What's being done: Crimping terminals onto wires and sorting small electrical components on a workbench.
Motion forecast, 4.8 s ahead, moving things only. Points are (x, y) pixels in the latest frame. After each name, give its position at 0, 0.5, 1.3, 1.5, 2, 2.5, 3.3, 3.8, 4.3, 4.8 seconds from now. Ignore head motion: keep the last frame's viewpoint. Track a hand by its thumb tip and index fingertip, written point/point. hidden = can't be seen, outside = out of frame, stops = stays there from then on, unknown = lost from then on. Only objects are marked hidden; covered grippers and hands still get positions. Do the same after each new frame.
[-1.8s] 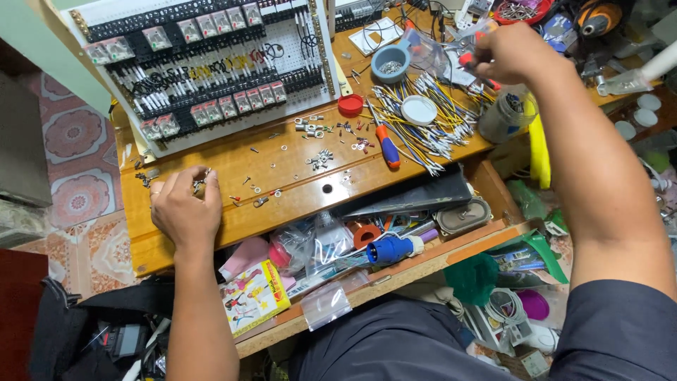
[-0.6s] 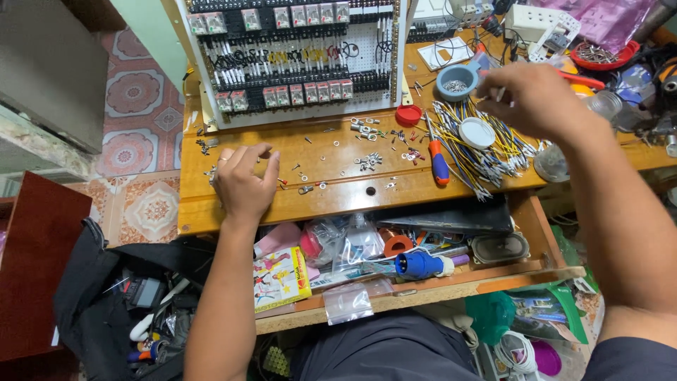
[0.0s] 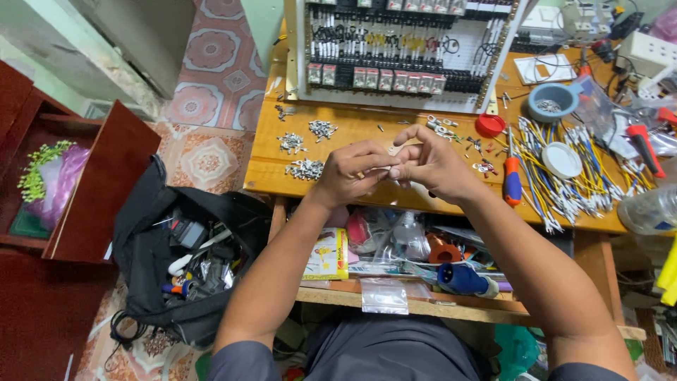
left hand: (396, 167)/(400, 162) (278, 100)/(278, 102) (265, 110)/(264, 99) (285, 102)/(283, 91) (380, 142)/(382, 133) (381, 146)/(379, 141) (334, 135)/(336, 132) (391, 171)/(391, 167) (389, 172)/(388, 159) (396, 160)/(394, 160)
right hand: (391, 175)/(394, 141) (446, 174)/(448, 163) (370, 163)/(369, 157) (364, 163)/(366, 157) (431, 143)/(434, 133) (402, 168)/(406, 163) (406, 134)/(411, 132) (400, 138)/(401, 135) stops

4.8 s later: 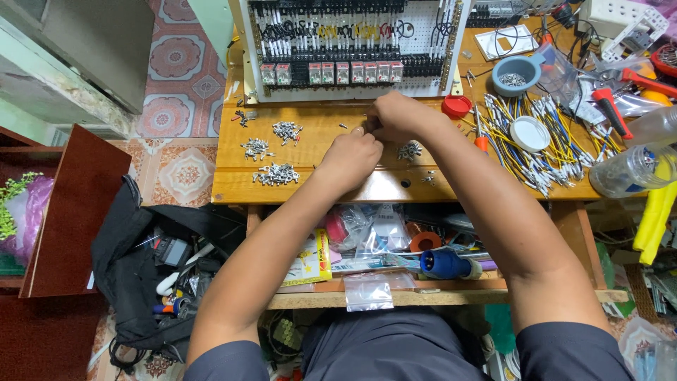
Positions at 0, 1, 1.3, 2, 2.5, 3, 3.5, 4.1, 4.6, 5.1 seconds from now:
left hand: (372, 154)/(371, 155) (229, 130)/(234, 128) (223, 129)/(228, 125) (333, 145)/(327, 135) (342, 145)/(334, 139) (332, 152)/(327, 143) (328, 147)/(330, 140) (348, 155)/(352, 132) (352, 151)/(356, 145) (342, 158)/(347, 153)
right hand: (374, 136)/(378, 132) (247, 125)/(250, 123) (245, 126)/(251, 123) (340, 182)/(336, 168) (413, 107)/(412, 108) (414, 108)/(412, 106) (391, 155)/(388, 148) (354, 163)/(349, 153) (412, 130)/(412, 124) (496, 67)/(477, 72)

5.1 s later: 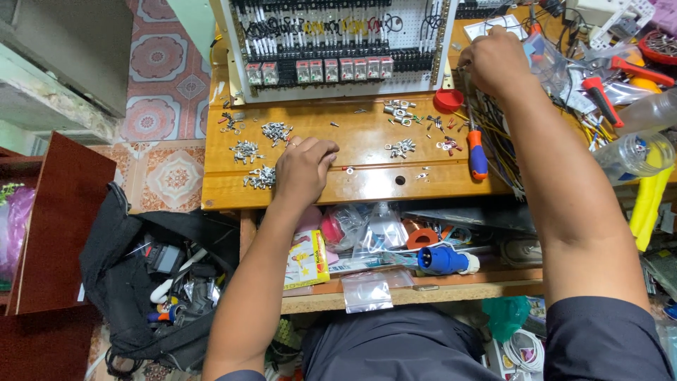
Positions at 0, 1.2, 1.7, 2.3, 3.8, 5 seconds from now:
left hand: (331, 156)/(335, 151) (346, 170)/(344, 166) (337, 165)/(338, 162) (338, 164)/(336, 163) (353, 173)/(352, 166) (333, 155)/(339, 144)
right hand: (482, 57)/(462, 63) (367, 118)/(370, 117) (464, 137)/(462, 123) (458, 137)/(461, 108) (406, 139)/(403, 142) (359, 166)/(357, 161)

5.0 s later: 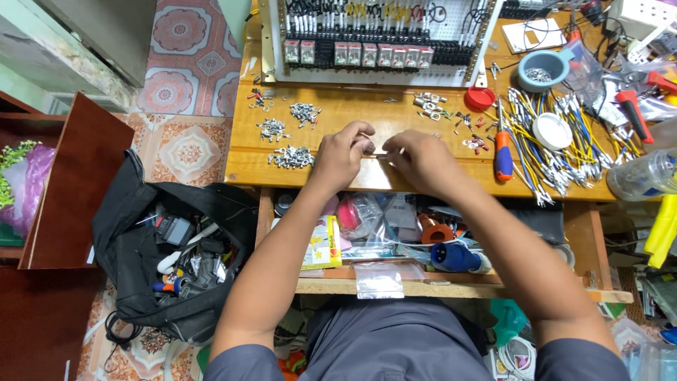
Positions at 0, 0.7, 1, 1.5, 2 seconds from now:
left hand: (365, 143)/(373, 133) (351, 138)/(355, 133) (358, 148)/(355, 158) (357, 141)/(358, 139) (243, 103)/(240, 96)
right hand: (390, 157)/(389, 151) (362, 122)/(373, 112) (279, 101)/(283, 97) (255, 90)/(268, 95) (507, 220)/(501, 211)

